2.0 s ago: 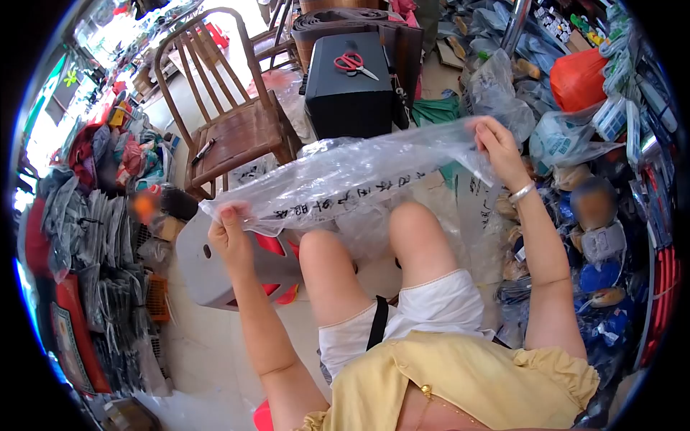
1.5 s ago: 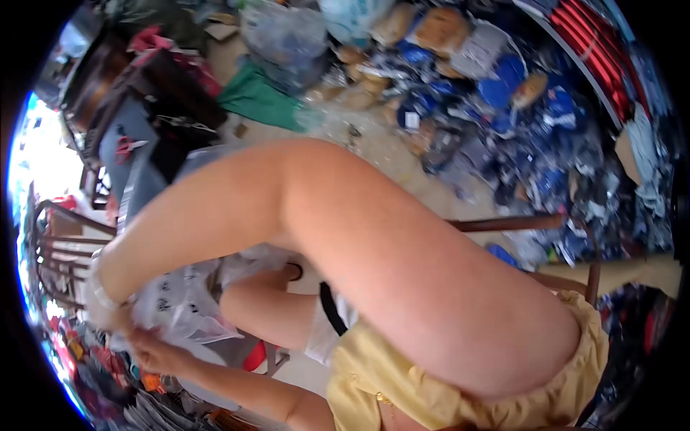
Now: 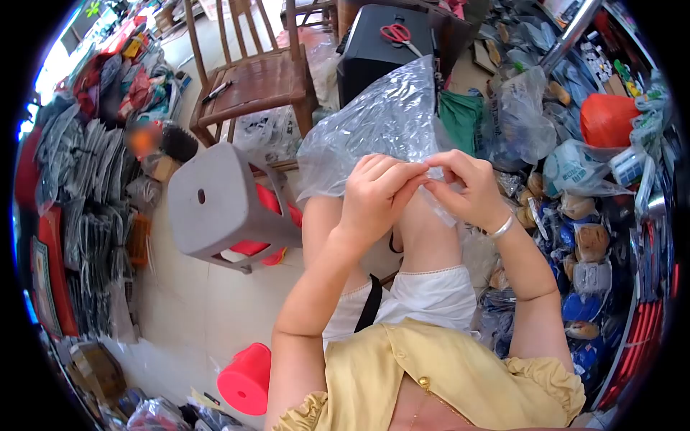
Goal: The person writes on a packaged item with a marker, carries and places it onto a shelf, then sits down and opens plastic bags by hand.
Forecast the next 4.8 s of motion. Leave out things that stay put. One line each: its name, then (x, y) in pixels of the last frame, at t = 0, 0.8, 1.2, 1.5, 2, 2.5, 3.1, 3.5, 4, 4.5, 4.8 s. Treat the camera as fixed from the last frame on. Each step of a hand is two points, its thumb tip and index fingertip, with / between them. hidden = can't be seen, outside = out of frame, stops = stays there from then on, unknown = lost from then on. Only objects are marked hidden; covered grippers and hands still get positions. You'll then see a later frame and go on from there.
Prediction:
clear zip bag with black print: (372, 127) (395, 151) (292, 142) (221, 155) (241, 187) (273, 180) (314, 131) (350, 99) (348, 101) (338, 118) (320, 117)
clear zip bag with black print: (474, 248) (481, 221) (469, 178) (455, 183) (440, 203) (391, 195) (473, 156) (458, 206) (459, 205) (476, 173) (453, 170)
left hand: (420, 178)/(420, 170) (320, 190)/(318, 187) (221, 191)/(224, 188) (191, 227)/(200, 221) (228, 247)/(229, 241) (222, 249)/(223, 245) (284, 189)/(292, 168) (413, 173)/(419, 160) (417, 158)/(414, 145) (391, 154)/(385, 145) (365, 157)/(362, 147)
right hand: (431, 181)/(430, 168) (516, 176)/(515, 175) (499, 153)/(501, 140) (485, 146)/(485, 136) (335, 193)/(345, 185) (373, 161)/(379, 164) (483, 81)/(474, 83) (412, 124)/(409, 126) (432, 156)/(438, 150) (571, 138)/(570, 134) (525, 136)/(518, 123)

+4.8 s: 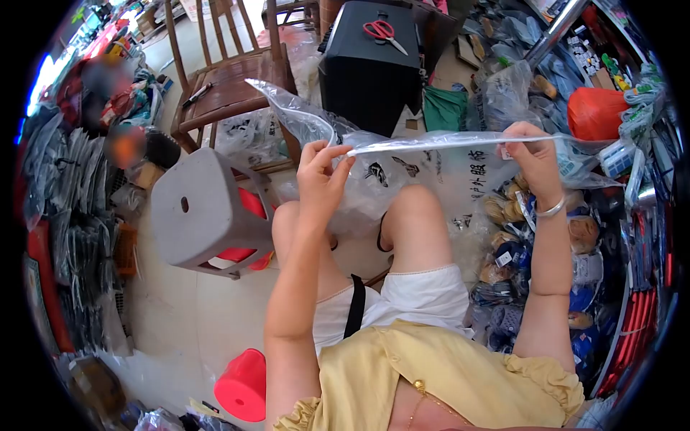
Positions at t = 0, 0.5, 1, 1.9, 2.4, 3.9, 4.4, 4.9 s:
clear zip bag with black print: (302, 121) (334, 167) (279, 175) (388, 206) (360, 180) (379, 143) (304, 213) (274, 234)
clear zip bag with black print: (442, 172) (378, 123) (335, 169) (399, 207) (366, 182) (387, 136) (311, 209) (279, 234)
left hand: (350, 161)/(346, 150) (337, 205)/(319, 178) (333, 215)/(311, 195) (339, 218)/(346, 211) (196, 213)/(194, 185) (178, 220)/(187, 216) (216, 239)/(223, 238) (198, 266)/(206, 263)
right hand: (517, 136)/(509, 123) (404, 129)/(395, 105) (374, 247)/(356, 232) (409, 264)/(410, 258) (421, 206)/(438, 188) (529, 119)/(498, 91) (394, 187)/(391, 184) (363, 208)/(365, 212)

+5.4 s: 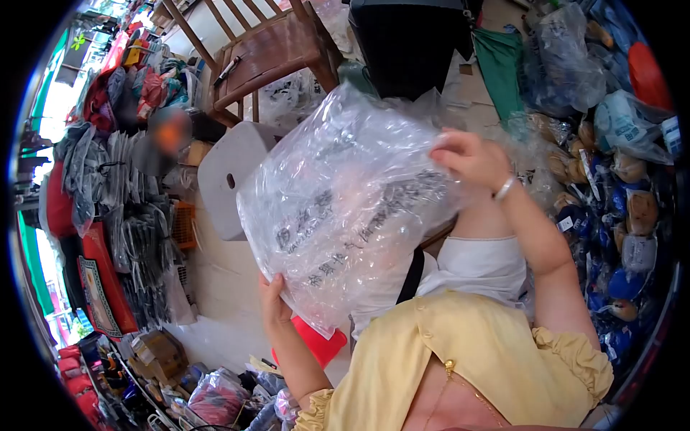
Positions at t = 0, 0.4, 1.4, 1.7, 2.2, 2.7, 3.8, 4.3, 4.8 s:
clear zip bag with black print: (345, 205) (404, 205) (400, 212) (400, 204) (387, 202) (388, 200) (404, 197) (394, 198) (393, 196)
clear zip bag with black print: (350, 205) (410, 205) (405, 211) (405, 202) (391, 196) (386, 183) (404, 203) (394, 203) (397, 203)
left hand: (283, 275)/(275, 254) (334, 265)/(324, 247) (349, 277)/(324, 249) (329, 219)/(326, 211) (322, 244)/(323, 227) (289, 240)/(290, 226) (343, 254)/(343, 244) (337, 254)/(333, 241) (307, 263)/(295, 241)
right hand: (436, 157)/(435, 161) (503, 188)/(501, 188) (433, 126)/(436, 108) (447, 107)/(452, 92) (469, 124)/(449, 125) (498, 153)/(492, 149) (400, 231)/(386, 190) (393, 223)/(384, 184) (488, 164)/(495, 136)

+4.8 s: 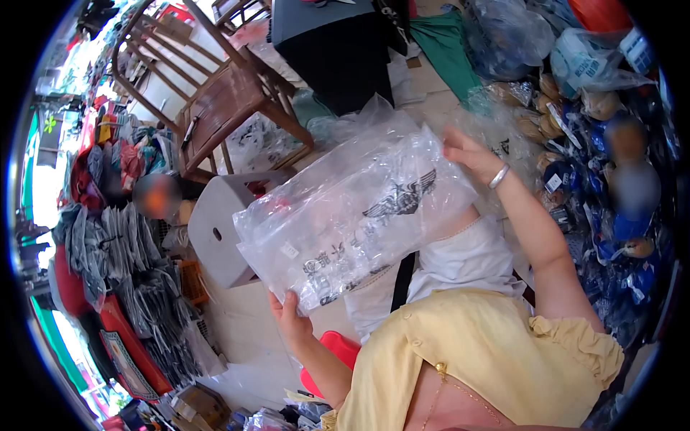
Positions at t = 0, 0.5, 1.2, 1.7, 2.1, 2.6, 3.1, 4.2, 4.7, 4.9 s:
clear zip bag with black print: (350, 215) (328, 174) (460, 91) (361, 198) hidden hidden hidden hidden hidden hidden
clear zip bag with black print: (356, 221) (328, 174) (460, 91) (361, 198) hidden hidden hidden hidden hidden hidden
large translucent plastic bag: (361, 124) (361, 124) (374, 138) (355, 178) (366, 185) (342, 192) (299, 179) (345, 150) (335, 149) (335, 149)
plain clear zip bag: hidden (466, 144) (466, 144) (466, 144) (466, 144) (466, 144) (466, 144) (499, 138) (496, 140) (492, 116)
left hand: (290, 294)/(277, 277) (377, 255)/(361, 233) (385, 149)/(379, 134) (327, 196)/(308, 183) (324, 190)/(326, 194) (279, 211)/(281, 212) (215, 208)/(223, 208) (313, 169)/(303, 163) (425, 128)/(409, 111) (435, 117)/(429, 111)
right hand: (438, 155)/(441, 125) (365, 243)/(365, 182) (466, 106)/(466, 101) (378, 207)/(374, 204) (379, 200)/(373, 198) (350, 201)/(351, 196) (425, 142)/(428, 137) (529, 116)/(527, 104) (567, 94)/(549, 71) (591, 95)/(581, 94)

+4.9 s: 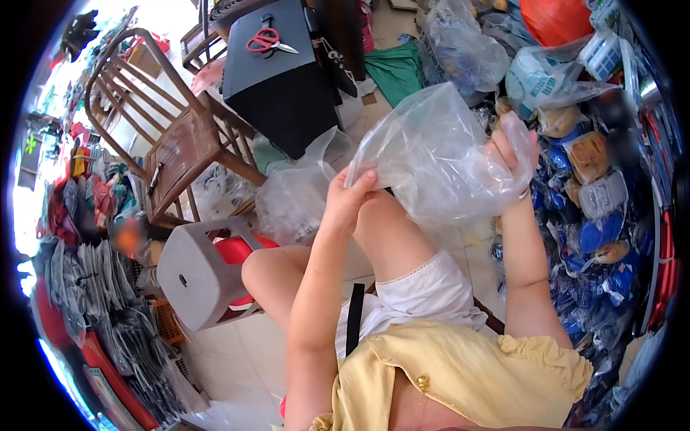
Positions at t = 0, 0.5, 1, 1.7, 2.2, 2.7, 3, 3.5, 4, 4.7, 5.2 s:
plain clear zip bag: (437, 156) (316, 136) (309, 209) (360, 211) (358, 205) (348, 210) (363, 192) (363, 192) (320, 220) (267, 198) (311, 211)
left hand: (369, 171)/(365, 163) (252, 183)/(250, 176) (316, 287)/(325, 276) (347, 285)/(345, 272) (359, 275)/(353, 261) (329, 287)/(324, 275) (334, 268)/(328, 256) (339, 265)/(336, 256) (318, 281)/(319, 269) (244, 289)/(227, 280) (325, 235)/(320, 233)
right hand: (533, 130)/(519, 133) (448, 136)/(444, 115) (341, 137)/(341, 107) (431, 194)/(429, 181) (363, 280)/(363, 289) (407, 203)/(417, 216) (422, 190)/(420, 205) (418, 180)/(414, 189) (392, 185)/(394, 169) (348, 214)/(347, 208) (346, 234)/(349, 228)

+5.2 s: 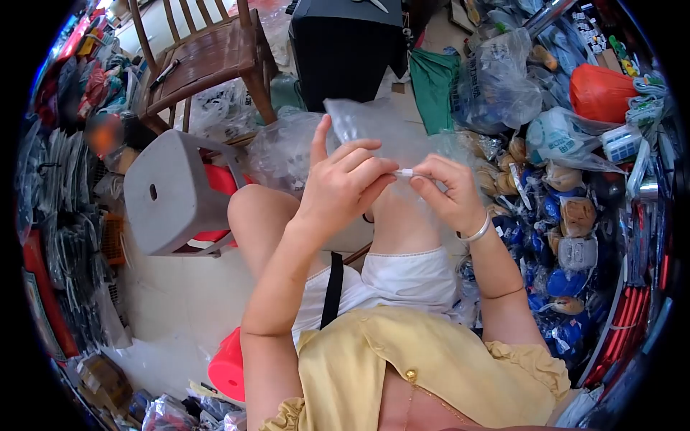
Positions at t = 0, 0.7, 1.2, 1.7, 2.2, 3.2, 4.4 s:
plain clear zip bag: (388, 145) (371, 160) (369, 167) (379, 174) (378, 174) (377, 179) (381, 174)
left hand: (388, 176)/(388, 171) (402, 177)/(393, 168) (400, 176)/(397, 167) (393, 177)/(392, 171) (396, 183)/(392, 179) (389, 178)/(384, 173) (386, 178)/(389, 172)
right hand: (413, 183)/(414, 178) (424, 171)/(424, 176) (421, 166)/(420, 164) (411, 170)/(406, 161) (413, 176)/(407, 169) (411, 179)/(406, 164) (406, 178)/(403, 167)

